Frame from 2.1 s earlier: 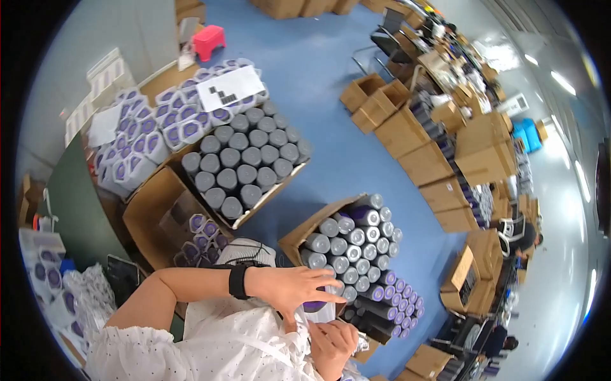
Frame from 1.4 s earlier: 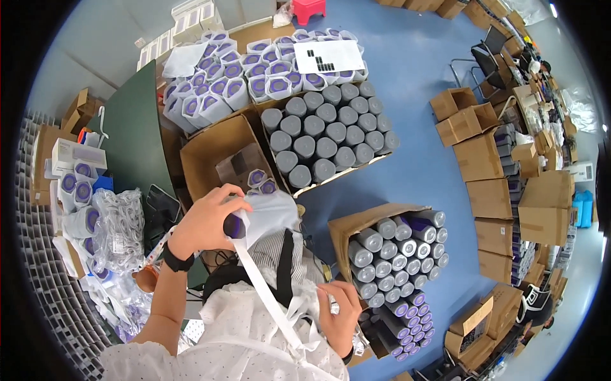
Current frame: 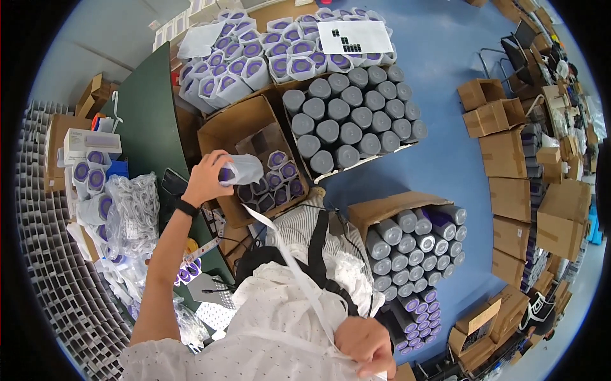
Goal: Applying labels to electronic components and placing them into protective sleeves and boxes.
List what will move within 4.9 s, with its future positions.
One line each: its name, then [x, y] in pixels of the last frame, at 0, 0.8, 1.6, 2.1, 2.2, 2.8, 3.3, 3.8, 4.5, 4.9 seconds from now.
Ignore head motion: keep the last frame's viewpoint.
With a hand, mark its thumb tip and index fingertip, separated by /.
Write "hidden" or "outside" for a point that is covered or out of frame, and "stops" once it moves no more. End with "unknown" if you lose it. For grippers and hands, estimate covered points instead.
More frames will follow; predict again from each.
purple-topped device in white sleeve: [240, 170] [260, 166] [263, 155] [265, 148] stops
left hand: [230, 187]/[229, 163] [264, 172]/[255, 160] [272, 173]/[265, 162] [306, 193]/[301, 183] [319, 230]/[322, 223] [325, 328]/[330, 327] [328, 337]/[331, 331] [312, 286]/[311, 284] [323, 343]/[324, 336] [333, 355]/[335, 350]
right hand: [359, 370]/[363, 359] [313, 273]/[321, 285] [322, 278]/[326, 284] [322, 274]/[322, 278] [330, 272]/[331, 280] [365, 316]/[359, 320] [406, 328]/[394, 330] [409, 278]/[405, 279] [330, 335]/[326, 333] [344, 344]/[343, 341]

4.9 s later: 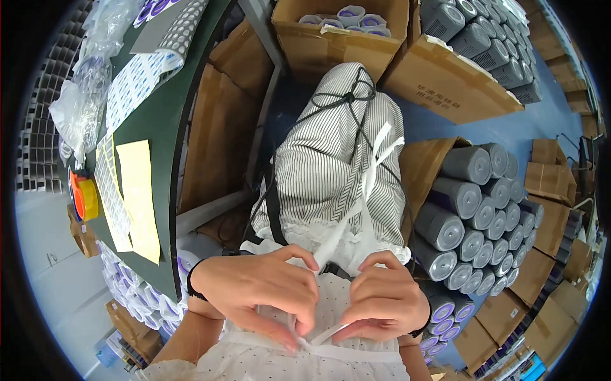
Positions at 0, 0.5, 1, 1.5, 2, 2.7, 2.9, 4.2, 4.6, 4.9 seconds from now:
left hand: [288, 351]/[306, 338] [302, 346]/[311, 340] [307, 298]/[304, 294] [309, 284]/[337, 280] [293, 247]/[299, 252] [301, 315]/[297, 306] [281, 310]/[284, 305] [303, 325]/[328, 336] [315, 329]/[337, 330] [306, 326]/[336, 325]
right hand: [338, 331]/[346, 319] [348, 349]/[362, 332] [343, 352]/[368, 334] [323, 338]/[324, 327] [338, 321]/[329, 313] [326, 326]/[329, 311] [338, 325]/[340, 310] [360, 346]/[352, 340] [357, 345]/[355, 343] [374, 355]/[367, 352]

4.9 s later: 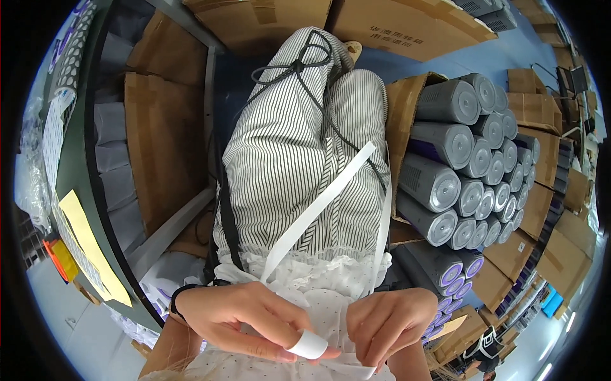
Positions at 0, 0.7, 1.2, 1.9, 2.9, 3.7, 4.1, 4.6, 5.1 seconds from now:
left hand: [284, 357]/[318, 353] [302, 338]/[334, 314] [311, 340]/[324, 313] [307, 328]/[314, 322] [304, 350]/[301, 338] [297, 325]/[305, 308] [299, 348]/[294, 322] [285, 322]/[278, 303] [296, 348]/[268, 309]
right hand: [376, 366]/[367, 364] [334, 338]/[325, 315] [306, 332]/[289, 302] [306, 338]/[334, 283] [308, 347]/[301, 307] [359, 282]/[337, 294] [322, 321]/[333, 284] [325, 329]/[326, 315] [302, 353]/[296, 359]

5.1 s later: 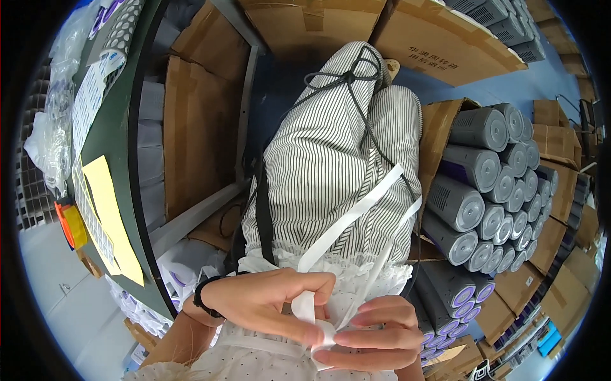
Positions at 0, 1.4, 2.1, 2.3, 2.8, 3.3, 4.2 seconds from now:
left hand: [322, 345]/[296, 305] [293, 331]/[303, 335] [238, 334]/[243, 334] [244, 349]/[253, 333] [256, 325]/[261, 314] [230, 325]/[233, 329] [292, 335]/[308, 343]
right hand: [321, 353]/[318, 358] [354, 340]/[344, 339] [382, 354]/[385, 349] [370, 352]/[372, 341] [358, 341]/[356, 327] [379, 352]/[378, 348] [366, 244]/[360, 224]

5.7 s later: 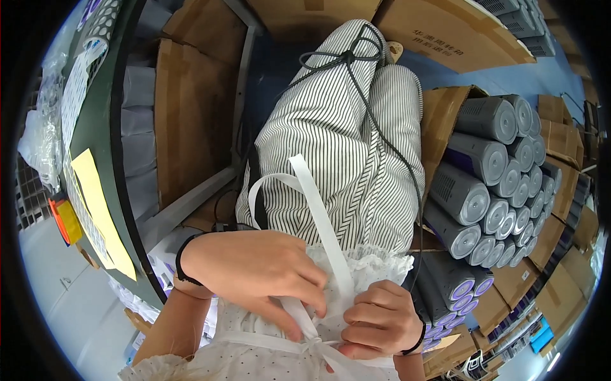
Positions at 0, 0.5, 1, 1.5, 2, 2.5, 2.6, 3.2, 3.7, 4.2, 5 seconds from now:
gray cylindrical device with purple ring: [448, 278] [448, 278] [448, 278] [448, 278] [448, 278] [448, 278] [448, 278] [448, 278] [448, 278] [436, 275] [402, 231]
left hand: [298, 331]/[309, 315] [304, 335]/[298, 314] [245, 310]/[269, 296] [229, 343]/[231, 326] [201, 358]/[210, 340] [203, 301]/[246, 236] [236, 322]/[283, 275] unknown
right hand: [329, 351]/[353, 331] [337, 332]/[331, 321] [434, 262]/[446, 238] [380, 338]/[373, 336] [384, 341]/[377, 343] [444, 320]/[437, 295] [463, 307]/[449, 292] [430, 355]/[426, 350] [442, 281]/[459, 296] [437, 273]/[462, 287] [485, 238]/[506, 240]

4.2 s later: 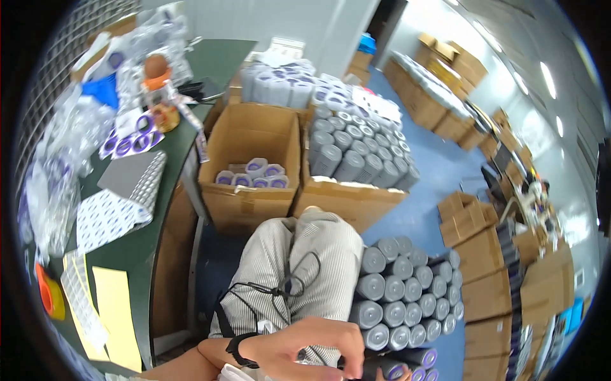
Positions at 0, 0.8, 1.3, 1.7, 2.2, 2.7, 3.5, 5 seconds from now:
gray cylindrical device with purple ring: [380, 370] [327, 345] [279, 314] [274, 310] [271, 310] [259, 309] [268, 312] [268, 312]
gray sheet of adhesive pads: [132, 181] [132, 181] [132, 181] [132, 181] [138, 186] [141, 186] [162, 192] [164, 202]
left hand: [347, 380]/[352, 375] [350, 374]/[372, 300] [277, 330]/[273, 307] [154, 224]/[144, 209] [163, 168]/[141, 170] [160, 172]/[154, 173] [180, 210]/[185, 200] [177, 221]/[178, 215]
right hand: [380, 369]/[408, 367] [399, 328]/[418, 320] [340, 317]/[354, 307] [293, 320]/[300, 303] [291, 323]/[300, 305] [304, 329]/[301, 296] [207, 218]/[208, 191] [195, 220]/[193, 209]

